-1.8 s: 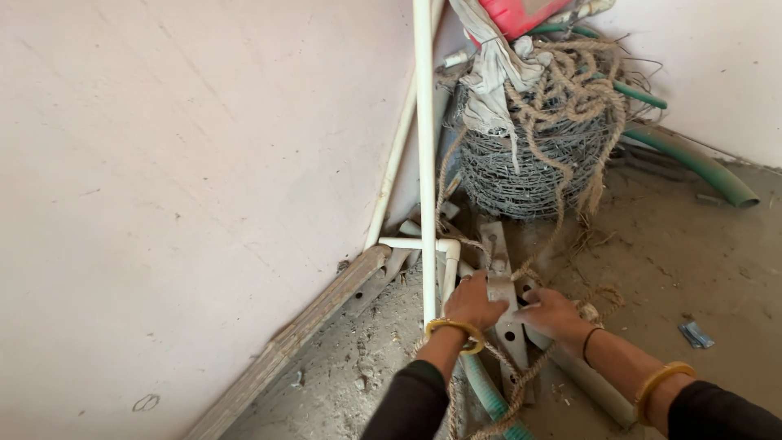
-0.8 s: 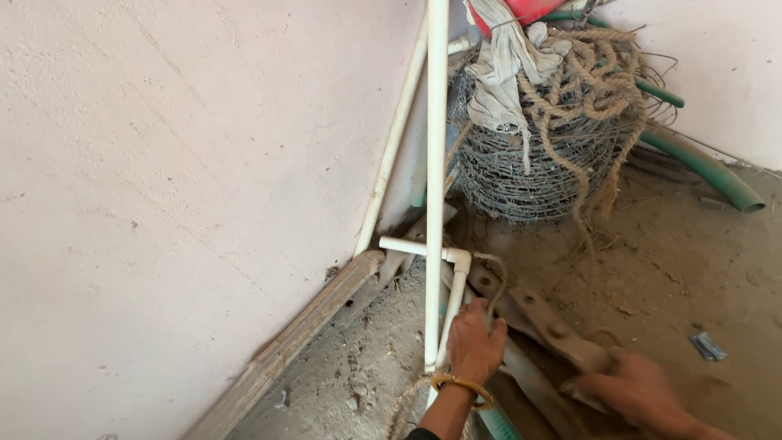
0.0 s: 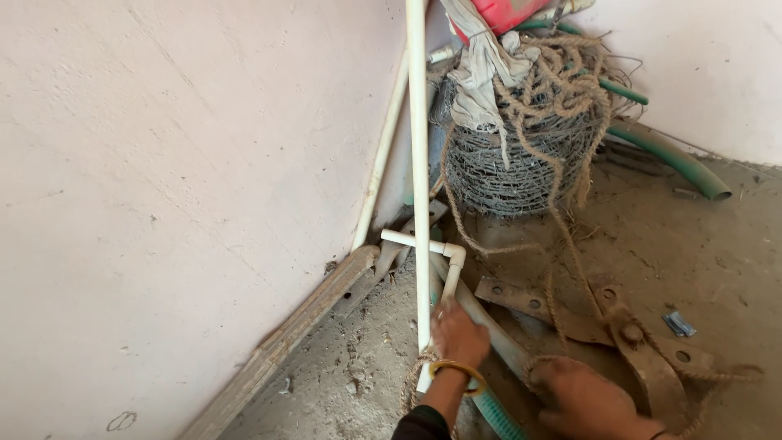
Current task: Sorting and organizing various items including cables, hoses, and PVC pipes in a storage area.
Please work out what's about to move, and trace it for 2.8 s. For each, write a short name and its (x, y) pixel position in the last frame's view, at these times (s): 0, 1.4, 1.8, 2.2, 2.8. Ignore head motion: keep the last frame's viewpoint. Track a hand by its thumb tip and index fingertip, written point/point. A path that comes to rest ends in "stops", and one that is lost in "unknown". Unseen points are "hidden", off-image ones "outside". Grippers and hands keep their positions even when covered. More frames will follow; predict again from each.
white PVC pipes with elbow: (423, 238) (426, 203) (446, 222) (471, 249) (706, 345)
left hand: (480, 326)/(446, 298) (439, 244)/(429, 244) (473, 262)/(463, 256) (498, 295)/(493, 290) (664, 333)/(645, 302)
right hand: (548, 417)/(543, 377) (486, 308)/(494, 291) (477, 255)/(486, 261) (510, 206)/(504, 199) (695, 315)/(697, 287)

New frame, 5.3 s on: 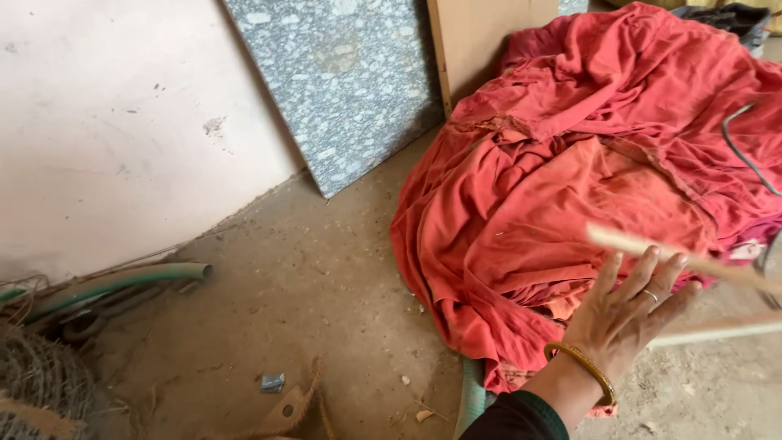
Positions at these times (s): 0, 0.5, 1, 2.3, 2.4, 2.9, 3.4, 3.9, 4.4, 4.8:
left hand: (644, 319)/(695, 281) (500, 328)/(492, 273) outside/(319, 432) outside outside outside outside outside outside outside

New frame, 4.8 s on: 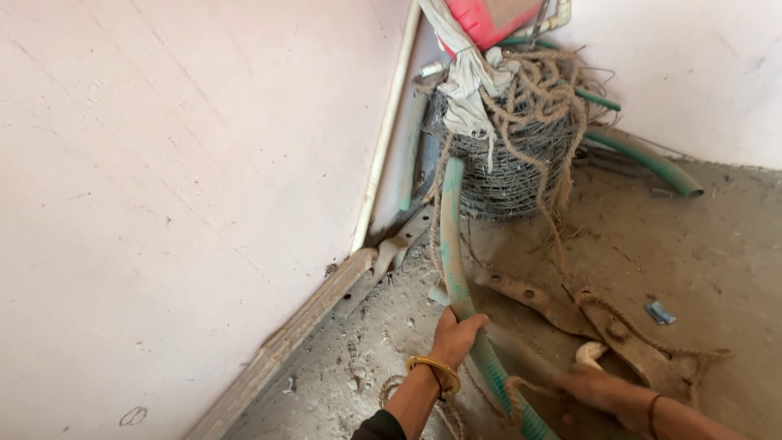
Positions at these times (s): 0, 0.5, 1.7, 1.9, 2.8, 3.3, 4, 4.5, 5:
long green ribbed hose: (480, 348) (486, 311) (488, 300) (477, 291) (479, 286) (498, 308) (550, 174) (502, 178) (479, 175)
short dusty grey-green hose: (519, 352) (695, 176) (531, 267) (537, 221) (560, 240) (503, 294) (565, 156) (508, 123) (475, 12)
left hand: (485, 317)/(472, 306) (490, 287)/(478, 275) (492, 291)/(477, 272) (492, 305)/(479, 279) (486, 291)/(478, 276) (511, 261)/(501, 272) (586, 110)/(570, 106) (518, 74)/(503, 75) outside
right hand: (553, 378)/(559, 394) (632, 278)/(662, 261) (606, 306)/(608, 278) (616, 285)/(638, 269) (587, 289)/(599, 259) (539, 383)/(543, 336) (592, 328)/(615, 288) (703, 350)/(710, 311) (691, 275)/(706, 218)

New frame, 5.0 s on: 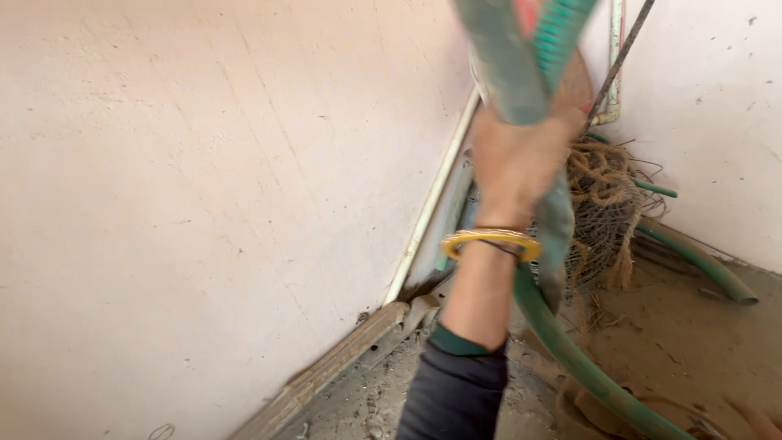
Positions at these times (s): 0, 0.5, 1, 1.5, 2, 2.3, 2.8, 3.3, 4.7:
long green ribbed hose: (525, 269) (646, 228) (705, 225) (672, 233) (664, 268) (708, 314) (666, 336) (643, 343) (627, 320)
short dusty grey-green hose: (532, 134) (639, 228) outside (779, 138) outside outside (743, 367) (697, 379) (671, 391)
left hand: (581, 120)/(553, 92) (701, 258)/(646, 210) outside/(677, 163) (728, 300)/(676, 223) (633, 333)/(641, 281) (662, 377)/(659, 307) (608, 361)/(628, 319) (590, 362)/(613, 328) (528, 340)/(528, 316)
right hand: (717, 391)/(734, 336) (613, 338)/(644, 294) (741, 148)/(741, 146) (713, 175)/(696, 175) (686, 254)/(675, 250) (745, 291)/(734, 292) outside/(693, 418) (713, 393)/(679, 324) outside/(733, 411)

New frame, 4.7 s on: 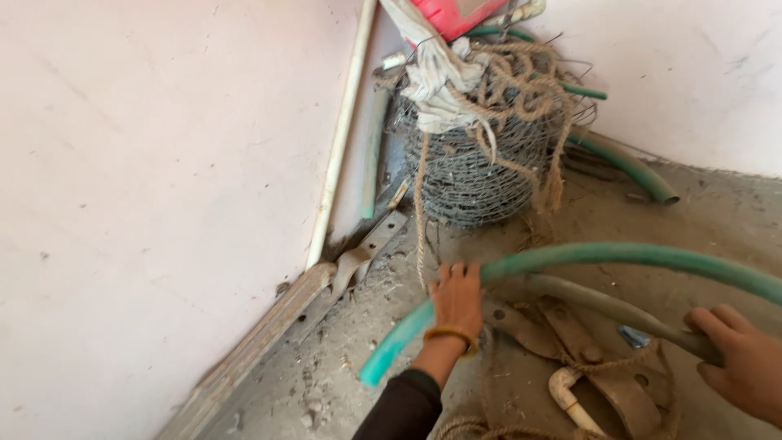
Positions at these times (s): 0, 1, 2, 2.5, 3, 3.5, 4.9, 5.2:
long green ribbed hose: (586, 253) (533, 289) outside outside outside outside outside (384, 25)
short dusty grey-green hose: (629, 315) (539, 309) (773, 385) outside outside outside outside outside
left hand: (480, 291)/(479, 264) (509, 344)/(488, 284) (691, 345)/(741, 285) outside outside outside (451, 15)/outside (415, 94)/(366, 35)
right hand: (703, 366)/(692, 328) (575, 318)/(546, 260) outside outside outside outside outside outside

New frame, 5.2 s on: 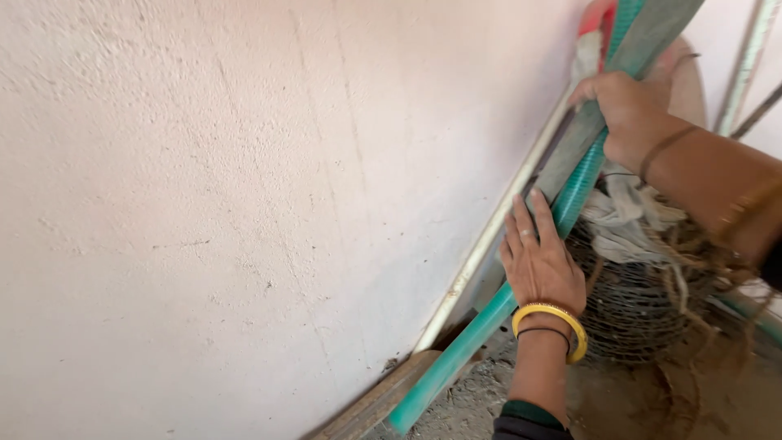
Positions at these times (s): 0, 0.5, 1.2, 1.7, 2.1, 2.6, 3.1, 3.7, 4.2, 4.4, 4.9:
long green ribbed hose: (572, 202) (518, 263) (489, 362) stops
short dusty grey-green hose: (593, 122) (520, 231) (483, 263) stops
left hand: (557, 249)/(528, 192) (537, 350)/(517, 310) (560, 413)/(542, 359) outside outside/(608, 408) outside/(620, 372) outside/(607, 439) outside outside outside outside
right hand: (576, 100)/(589, 82) (534, 262)/(516, 220) outside/(578, 405) outside outside (631, 436)/(627, 386) outside outside outside outside outside

